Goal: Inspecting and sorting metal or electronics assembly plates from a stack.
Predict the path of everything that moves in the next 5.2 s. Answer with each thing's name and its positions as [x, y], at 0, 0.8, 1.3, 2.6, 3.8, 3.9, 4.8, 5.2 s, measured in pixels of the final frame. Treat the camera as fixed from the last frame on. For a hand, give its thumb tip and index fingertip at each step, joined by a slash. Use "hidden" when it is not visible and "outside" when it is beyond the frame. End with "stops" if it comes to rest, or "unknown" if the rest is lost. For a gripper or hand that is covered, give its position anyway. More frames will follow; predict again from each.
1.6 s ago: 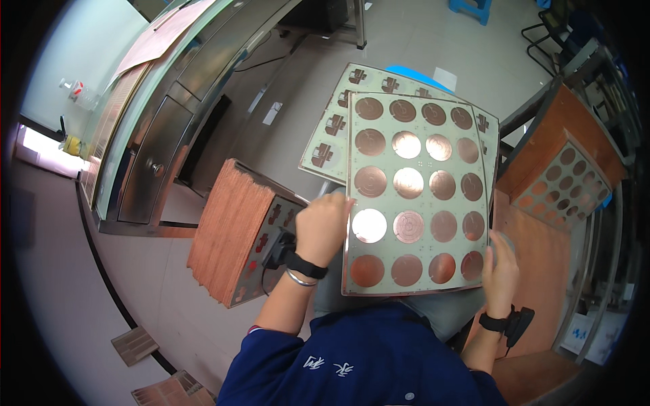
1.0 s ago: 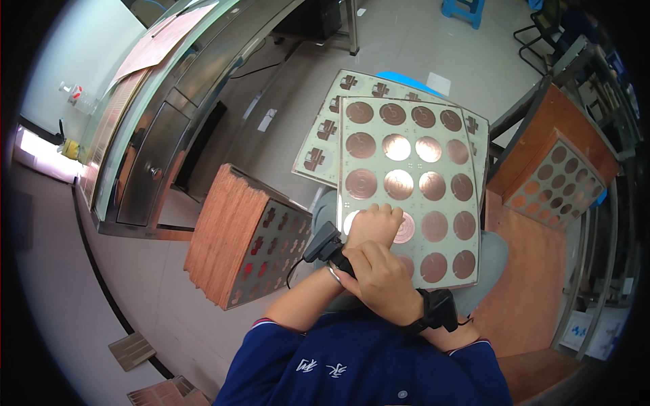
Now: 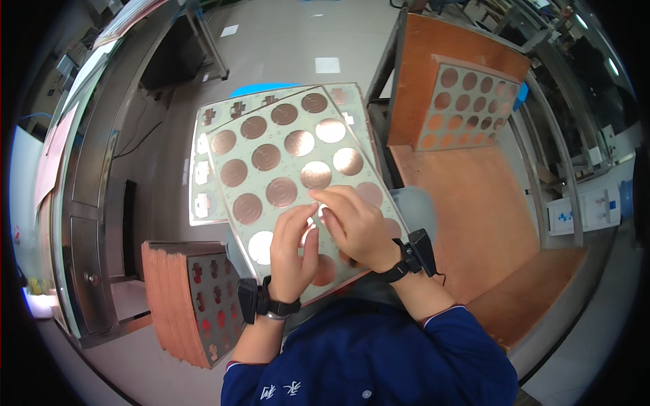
green circuit panel with copper pads: [300, 186] [300, 186] [302, 186] [300, 183] [321, 119] [319, 136] [347, 192] [309, 200]
left hand: [313, 228]/[315, 207] [313, 215]/[318, 207] [224, 243]/[227, 234] [248, 265]/[246, 253] [226, 242]/[228, 223] [216, 246]/[219, 227] [194, 224]/[186, 195] [200, 243]/[214, 218]
right hand: [328, 215]/[319, 197] [294, 308]/[287, 294] [383, 207]/[381, 197] [403, 193]/[394, 185] [499, 169]/[484, 147] [500, 174]/[485, 152] [478, 172]/[470, 160] [433, 184]/[414, 180]

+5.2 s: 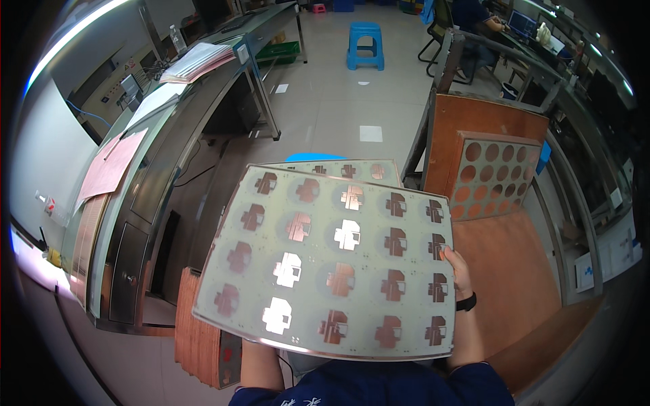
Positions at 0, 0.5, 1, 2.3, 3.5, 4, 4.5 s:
green circuit panel with copper pads: [340, 258] [332, 187] [347, 204] [507, 243] [487, 175] stops
green circuit panel with copper pads: [345, 171] [345, 171] [345, 171] [345, 171] [345, 171] [310, 210] [311, 213]
left hand: [241, 280]/[257, 262] [288, 286]/[283, 262] [279, 290]/[277, 265] [281, 265]/[285, 257] [232, 262]/[229, 255] [229, 251]/[233, 253] [228, 266]/[230, 261]
right hand: [448, 249]/[432, 246] [432, 262]/[423, 241] [444, 269]/[429, 252] [517, 268]/[519, 263] [425, 206]/[434, 186] [387, 251]/[392, 229] [448, 228]/[439, 217]

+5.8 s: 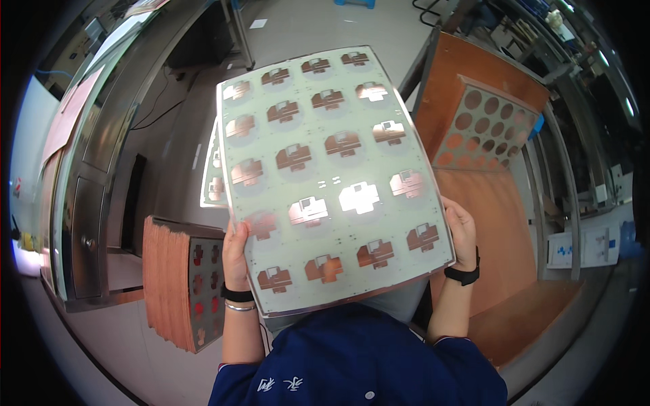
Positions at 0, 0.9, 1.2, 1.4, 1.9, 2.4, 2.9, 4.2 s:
green circuit panel with copper pads: [327, 173] [352, 145] [354, 131] [351, 147] [343, 183] [340, 177] [345, 207] [325, 141]
left hand: [242, 223]/[249, 202] [210, 227]/[242, 202] [265, 229]/[267, 204] [243, 228]/[246, 209] [218, 227]/[223, 220] [203, 224]/[208, 217] [191, 204]/[193, 183] [257, 223]/[254, 199]
right hand: [451, 206]/[435, 197] [443, 188]/[432, 170] [432, 203]/[423, 179] [491, 196]/[481, 175] [474, 195]/[463, 181] [474, 198]/[464, 186] [486, 191]/[476, 176] [462, 205]/[441, 193]

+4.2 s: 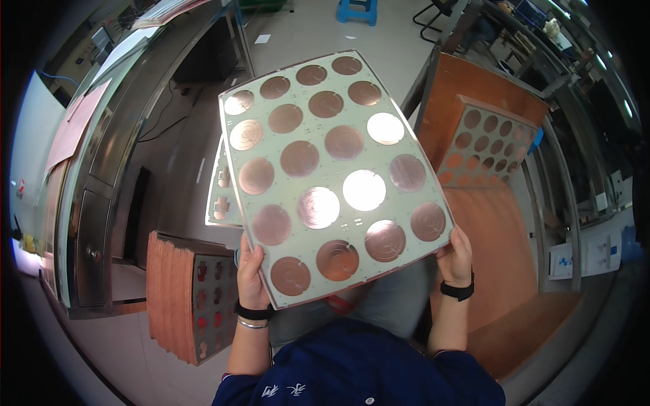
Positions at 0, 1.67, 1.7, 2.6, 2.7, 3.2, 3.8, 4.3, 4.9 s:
green circuit panel with copper pads: [325, 167] [354, 167] [357, 167] [498, 217] [496, 210] [489, 147] stops
green circuit panel with copper pads: [220, 193] [220, 193] [220, 193] [220, 193] [220, 193] [220, 193] [290, 158] [287, 162] [300, 166]
left hand: [258, 246]/[256, 224] [263, 260]/[260, 235] [261, 257]/[258, 231] [253, 226]/[257, 208] [252, 227]/[256, 210] [223, 220]/[221, 204] [205, 211]/[205, 205] [202, 214]/[205, 208] [193, 232]/[198, 218]
right hand: [458, 229]/[438, 218] [435, 239]/[428, 213] [437, 239]/[429, 213] [503, 245]/[509, 240] [505, 233]/[510, 228] [417, 174]/[411, 163] [384, 215]/[388, 194] [389, 209]/[392, 190] [438, 201]/[429, 190]

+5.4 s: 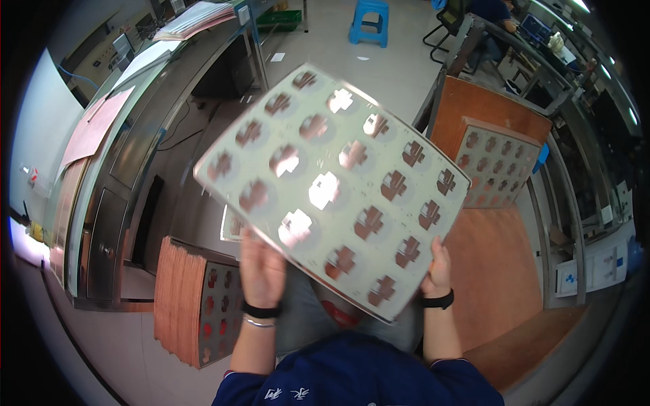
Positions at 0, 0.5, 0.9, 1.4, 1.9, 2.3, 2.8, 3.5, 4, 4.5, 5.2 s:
green circuit panel with copper pads: [335, 188] [332, 193] [347, 208] [362, 195] [373, 194] [365, 231] [359, 219] [338, 252] [330, 192] [344, 186] [332, 178]
left hand: [250, 241]/[254, 215] [263, 248]/[269, 229] [262, 261]/[271, 241] [234, 257]/[262, 238] [259, 253]/[264, 234] [245, 254]/[249, 247] [217, 254]/[223, 248] [217, 240]/[237, 220] [255, 262]/[273, 241] [274, 262]/[273, 239] [255, 271]/[254, 246]
right hand: [434, 239]/[422, 227] [473, 239]/[462, 221] [452, 240]/[437, 226] [447, 225]/[437, 211] [501, 236]/[492, 215] [487, 242]/[474, 231] [484, 245]/[479, 234] [474, 233]/[459, 217] [439, 225]/[432, 231] [463, 235]/[446, 229] [447, 249]/[435, 252]

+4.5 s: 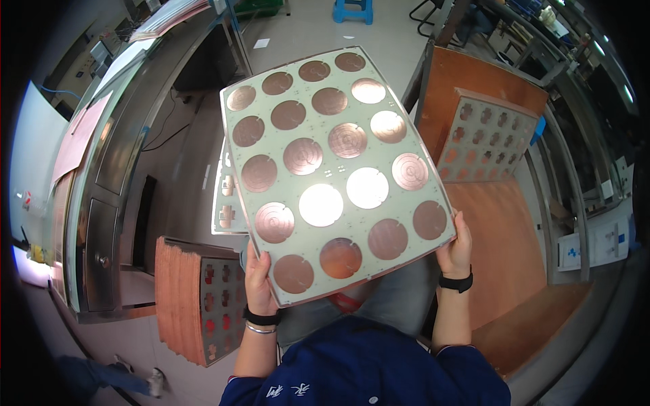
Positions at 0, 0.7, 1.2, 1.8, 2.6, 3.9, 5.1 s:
green circuit panel with copper pads: [330, 167] [317, 160] [339, 163] [348, 162] [501, 213] [488, 140] [488, 140]
green circuit panel with copper pads: [227, 198] [227, 198] [227, 198] [227, 198] [227, 198] [308, 160] [293, 181]
left hand: [265, 254]/[262, 229] [247, 264]/[244, 238] [258, 268]/[256, 241] [255, 247]/[253, 221] [257, 231]/[261, 217] [266, 236]/[273, 227] [244, 244]/[251, 227]
right hand: [461, 212]/[442, 207] [444, 227]/[432, 230] [442, 223]/[431, 207] [434, 235]/[429, 210] [508, 238]/[518, 231] [401, 164]/[409, 148] [465, 205]/[449, 190]

